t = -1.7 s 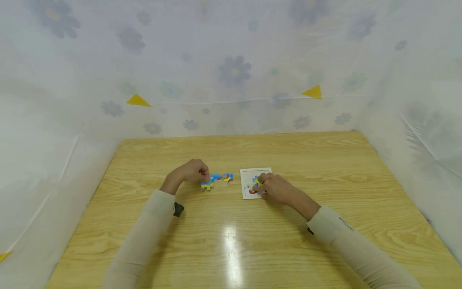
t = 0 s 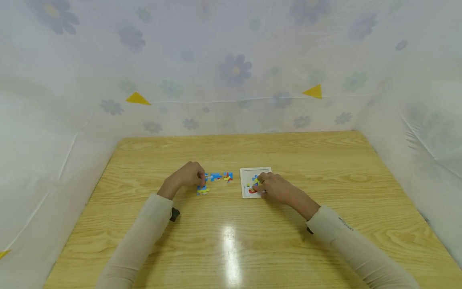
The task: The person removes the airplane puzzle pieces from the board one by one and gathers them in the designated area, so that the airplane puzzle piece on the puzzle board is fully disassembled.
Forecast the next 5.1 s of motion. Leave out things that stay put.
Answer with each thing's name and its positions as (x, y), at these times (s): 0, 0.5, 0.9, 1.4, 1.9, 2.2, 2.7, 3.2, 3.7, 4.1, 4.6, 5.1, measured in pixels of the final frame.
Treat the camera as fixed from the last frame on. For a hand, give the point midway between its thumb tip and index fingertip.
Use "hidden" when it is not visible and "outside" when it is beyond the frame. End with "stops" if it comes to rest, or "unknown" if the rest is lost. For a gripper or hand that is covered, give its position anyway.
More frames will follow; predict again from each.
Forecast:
left hand: (206, 184) (216, 179) (228, 178) (242, 177) (252, 179) (255, 180) (257, 182) (258, 182) (259, 182) (260, 173) (259, 172) (255, 172)
right hand: (259, 193) (259, 192) (260, 193) (264, 196) (268, 193) stops

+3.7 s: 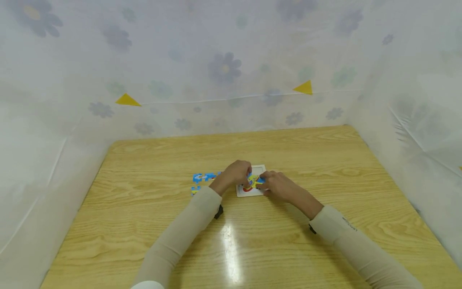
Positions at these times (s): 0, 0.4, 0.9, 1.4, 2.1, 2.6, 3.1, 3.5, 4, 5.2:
yellow and blue center puzzle piece: (251, 180) (249, 181) (249, 181) (247, 178) (231, 182) (222, 184) (214, 185) (211, 186) stops
left hand: (253, 180) (254, 171) (253, 170) (249, 171) (232, 174) (223, 177) (216, 179) (213, 180) (213, 182) (220, 172)

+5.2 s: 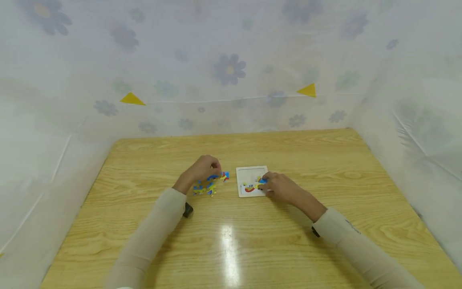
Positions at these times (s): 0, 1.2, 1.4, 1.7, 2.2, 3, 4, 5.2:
blue puzzle piece with airplane tail: (261, 181) (261, 181) (261, 181) (263, 180) (263, 180) (262, 180) (254, 178) (228, 186)
left hand: (223, 172) (258, 180) (260, 181) (261, 183) (261, 182) (261, 175) (251, 174) (227, 183)

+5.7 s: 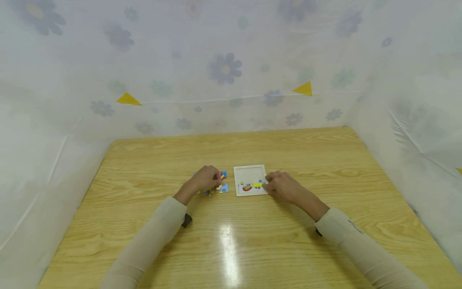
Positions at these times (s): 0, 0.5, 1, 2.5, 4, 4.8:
white and red corner puzzle piece: (244, 188) (244, 188) (244, 188) (245, 188) (245, 188) (230, 186)
left hand: (221, 184) (222, 185) (223, 183) (244, 189) (244, 179) (228, 178)

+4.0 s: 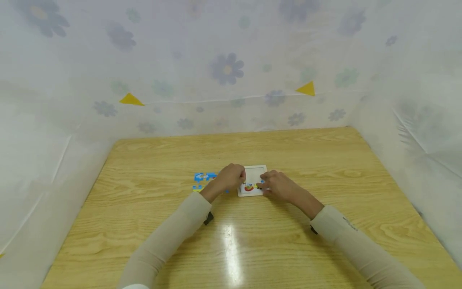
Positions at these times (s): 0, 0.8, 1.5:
white and red corner puzzle piece: (246, 188) (232, 186) (208, 192)
left hand: (245, 179) (230, 179) (207, 185)

